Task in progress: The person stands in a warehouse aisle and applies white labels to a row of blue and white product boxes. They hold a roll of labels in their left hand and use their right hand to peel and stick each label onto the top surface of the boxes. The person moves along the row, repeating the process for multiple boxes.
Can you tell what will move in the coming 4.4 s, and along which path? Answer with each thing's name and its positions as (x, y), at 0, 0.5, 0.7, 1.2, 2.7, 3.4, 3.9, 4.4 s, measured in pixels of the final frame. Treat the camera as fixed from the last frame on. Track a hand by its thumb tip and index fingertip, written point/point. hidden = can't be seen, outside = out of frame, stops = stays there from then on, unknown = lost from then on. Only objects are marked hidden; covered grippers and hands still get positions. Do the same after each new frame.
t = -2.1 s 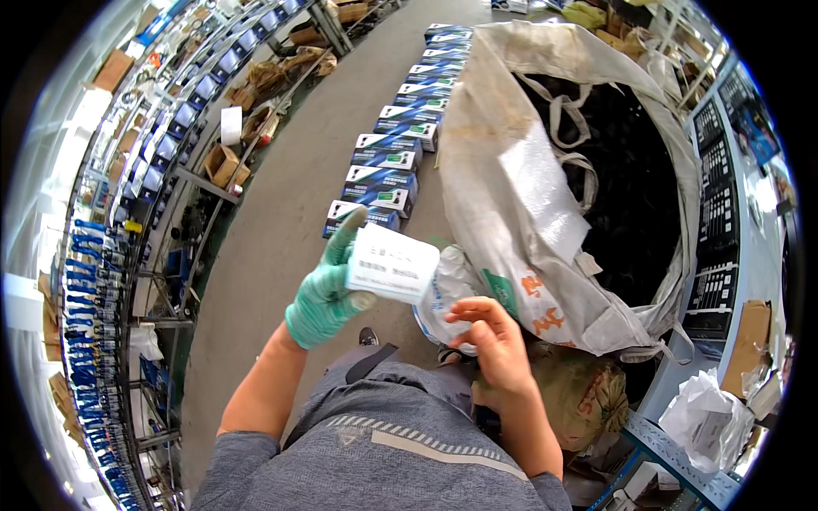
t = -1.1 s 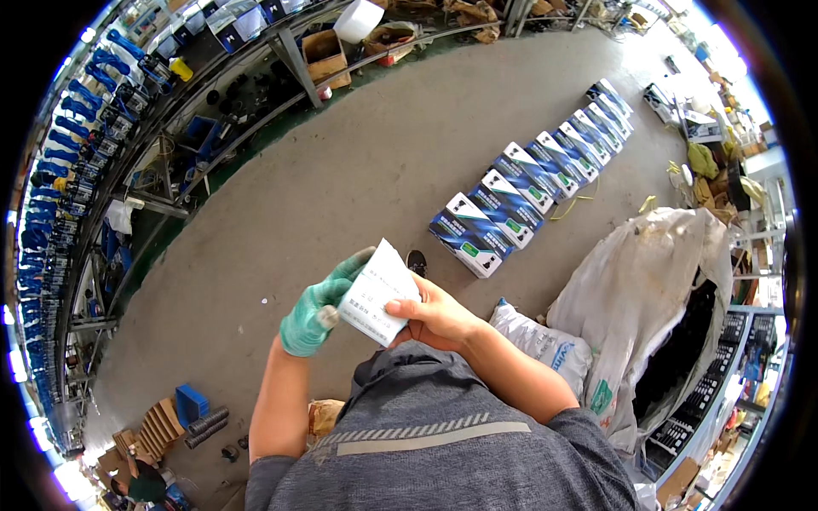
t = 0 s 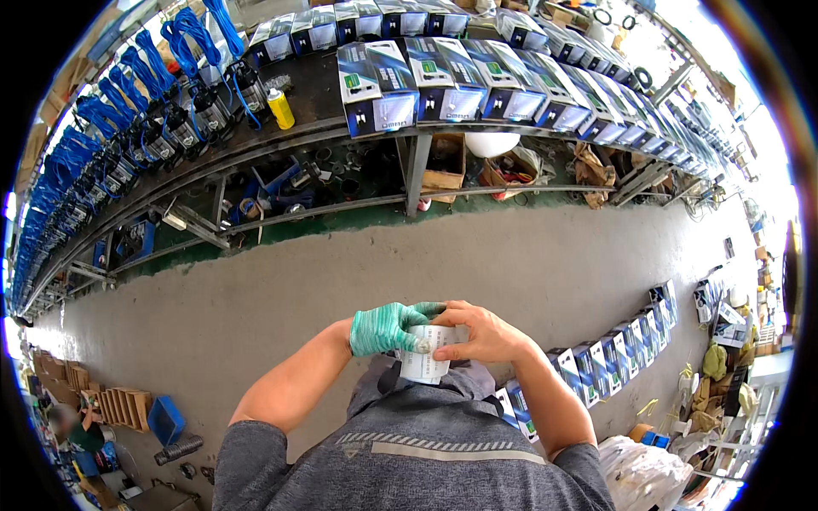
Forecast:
roll of white labels on blue backing: (427, 353) (420, 156) (411, 120) (359, 106) (345, 71) (352, 69) (331, 103) (330, 108)
white printed label: hidden hidden hidden hidden (355, 65) (363, 65) (388, 44) (386, 57)
left hand: (428, 355)/(432, 346) (376, 137)/(387, 139) (367, 129)/(375, 132) (351, 112)/(357, 115) (335, 70)/(341, 74) (343, 70)/(347, 76) (320, 102)/(323, 106) (320, 106)/(321, 110)
right hand: (436, 359)/(435, 333) (435, 158)/(422, 154) (425, 113)/(415, 116) (373, 100)/(377, 99) (368, 72)/(358, 65) (375, 68)/(371, 64) (392, 45)/(388, 44) (387, 60)/(380, 58)

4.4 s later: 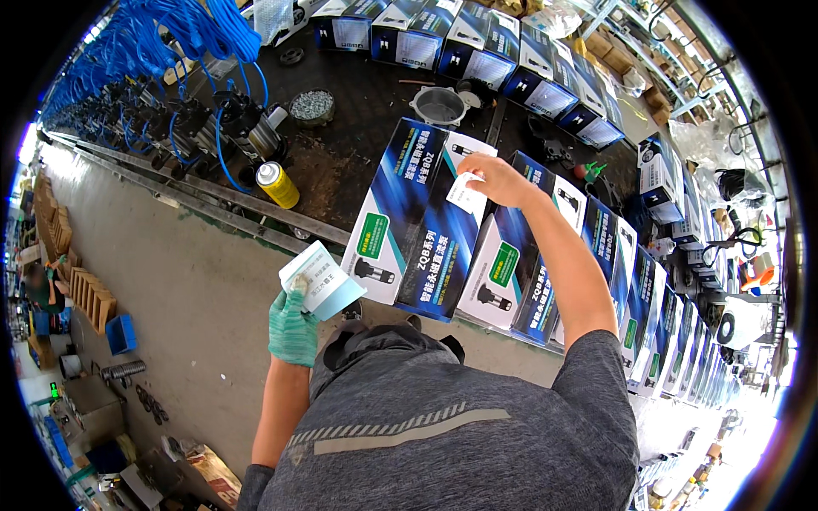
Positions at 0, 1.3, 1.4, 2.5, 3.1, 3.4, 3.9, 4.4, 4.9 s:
roll of white labels on blue backing: (320, 280) (376, 271) (376, 271) (439, 306) (472, 311) (509, 311) (519, 352) (503, 377) (521, 347)
left hand: (302, 281)/(308, 270) (352, 262)/(379, 255) (352, 262)/(379, 255) (422, 306)/(428, 297) (461, 316)/(457, 302) (508, 327)/(491, 290) (509, 375)/(518, 340) (477, 368)/(495, 355) (510, 353)/(507, 334)
right hand: (469, 184)/(462, 174) (402, 294)/(397, 281) (403, 295)/(398, 283) (567, 226)/(561, 216) (575, 215)/(570, 205) (561, 283)/(561, 255) (540, 362)/(542, 341) (525, 391)/(523, 391) (625, 342)/(626, 338)

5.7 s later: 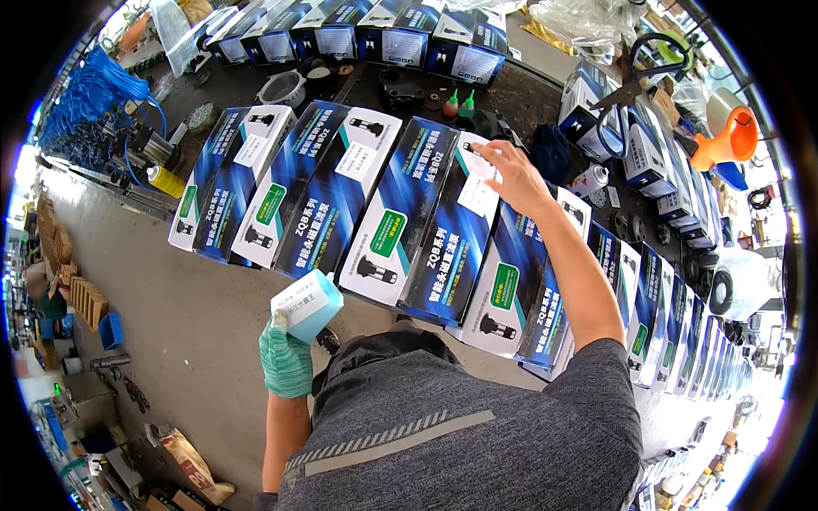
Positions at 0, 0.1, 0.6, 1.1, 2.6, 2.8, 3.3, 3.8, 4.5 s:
roll of white labels on blue backing: (307, 305) (311, 303) (365, 297) (381, 335) (434, 400) (439, 400) (511, 391) (542, 388) (511, 367)
left hand: (276, 312)/(294, 298) (279, 311)/(297, 296) (348, 316)/(349, 270) (359, 360)/(377, 308) (413, 420)/(414, 392) (418, 421)/(418, 392) (508, 414)/(492, 370) (536, 414)/(536, 378) (500, 379)/(497, 352)
right hand: (487, 179)/(478, 154) (488, 175)/(484, 162) (413, 277)/(410, 239) (416, 346)/(409, 326) (568, 235)/(564, 220) (577, 229)/(571, 217) (566, 326)/(560, 298) (562, 390)/(562, 372) (599, 409)/(608, 415)

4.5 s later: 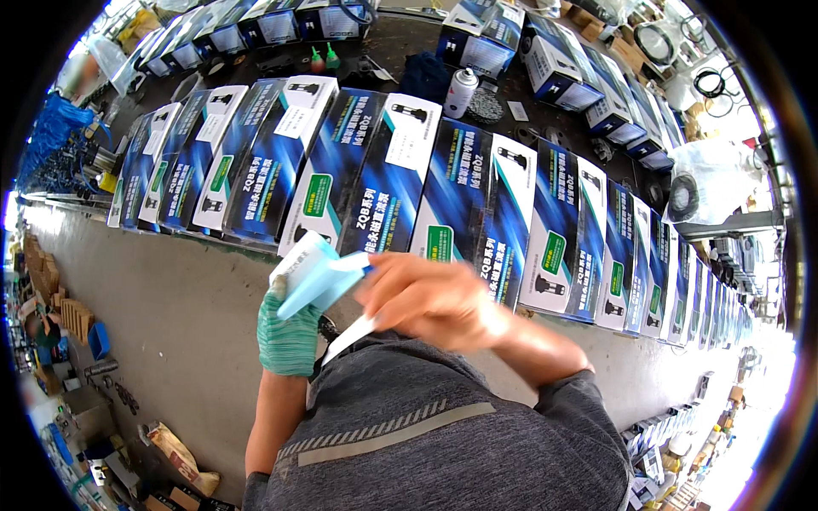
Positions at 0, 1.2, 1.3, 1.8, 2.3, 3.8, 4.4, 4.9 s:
roll of white labels on blue backing: (311, 272) (328, 295) (332, 296) (340, 314) (345, 367) (488, 360) (491, 372) (515, 366)
white printed label: (349, 337) (509, 189) stops
white printed label: hidden hidden hidden hidden hidden (573, 342) (584, 208) (583, 208)
left hand: (277, 277)/(302, 259) (302, 303)/(312, 286) (305, 304)/(316, 287) (308, 328)/(317, 304) (321, 385)/(327, 357) (465, 377)/(461, 348) (477, 391)/(472, 368) (507, 387)/(496, 358)
right hand: (397, 314)/(386, 316) (516, 182)/(506, 180) (523, 168)/(515, 166) (438, 162)/(440, 134) (400, 309)/(398, 259) (595, 327)/(595, 324) (588, 202)/(584, 194) (592, 191)/(583, 189)

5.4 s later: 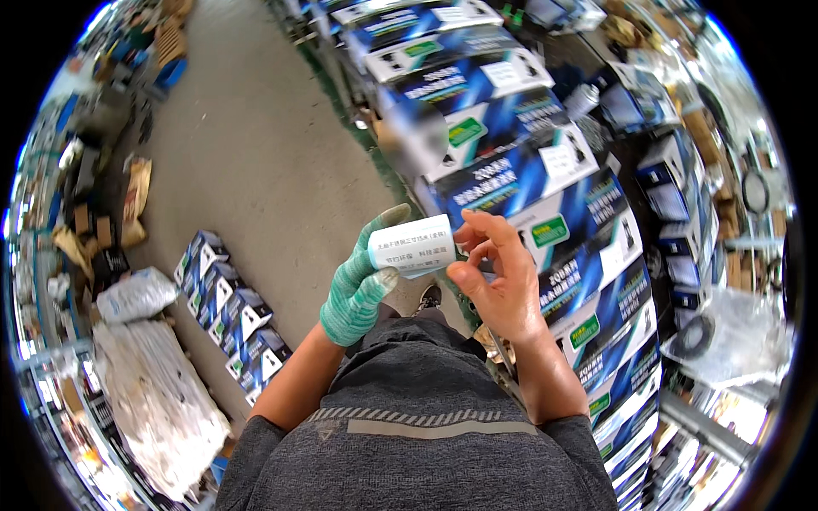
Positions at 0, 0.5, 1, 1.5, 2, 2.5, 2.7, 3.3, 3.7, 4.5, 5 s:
roll of white labels on blue backing: (412, 245) (222, 272) (166, 316) (172, 310) (197, 302) (206, 318) (209, 320) (220, 319) (224, 320) (226, 314) (226, 313)
white printed label: hidden hidden hidden (188, 250) (205, 261) stops
left hand: (393, 272)/(408, 228) (212, 298)/(229, 265) (173, 325)/(181, 308) (163, 321)/(178, 315) (190, 311)/(206, 304) (200, 328)/(214, 318) (204, 327)/(215, 319) (218, 323)/(224, 318) (226, 321)/(227, 318) (230, 320)/(230, 310) (231, 319)/(230, 308)
right hand: (454, 265)/(467, 214) (243, 269)/(227, 258) (162, 310)/(152, 314) (193, 244)/(194, 241) (211, 255)/(210, 252) (216, 250)/(213, 242) (211, 246)/(212, 242) (211, 317)/(206, 318) (219, 315)/(218, 318) (221, 309)/(219, 314) (221, 307)/(219, 312)

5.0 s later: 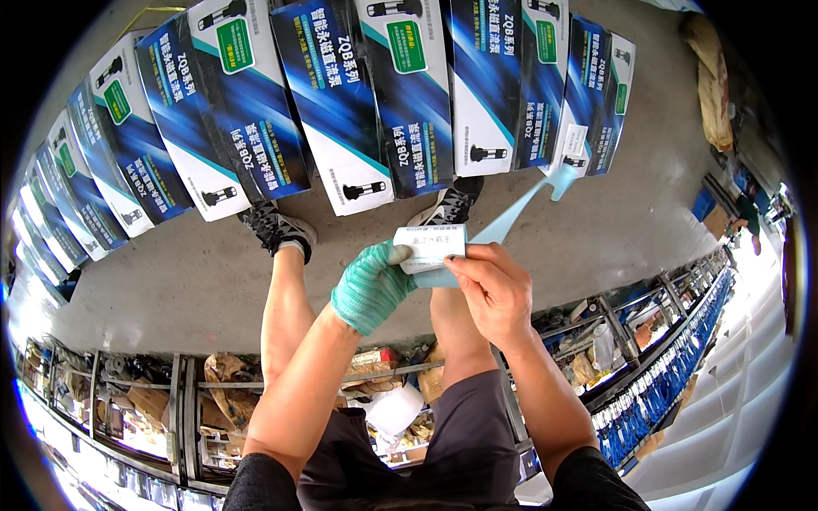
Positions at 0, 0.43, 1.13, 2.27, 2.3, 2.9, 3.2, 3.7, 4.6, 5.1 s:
roll of white labels on blue backing: (429, 247) (391, 232) (403, 227) (330, 281) (326, 287) (294, 289) (293, 328) (263, 310) (253, 279) (226, 268)
white printed label: hidden (509, 213) (486, 124) stops
white printed label: hidden hidden hidden hidden hidden (342, 216) (351, 142) stops
left hand: (400, 248)/(430, 236) (371, 229)/(381, 220) (383, 237)/(391, 222) (297, 291)/(336, 265) (289, 287)/(334, 264) (285, 298)/(292, 277) (289, 338)/(295, 317) (258, 322)/(265, 304) (245, 295)/(255, 264) (226, 291)/(235, 249)
right hand: (455, 271)/(451, 261) (524, 215)/(532, 196) (490, 132)/(507, 133) (362, 299)/(357, 261) (361, 309)/(352, 278) (372, 231)/(379, 208) (366, 151)/(378, 145) (399, 168)/(416, 166) (365, 191)/(371, 199) (236, 281)/(231, 250)

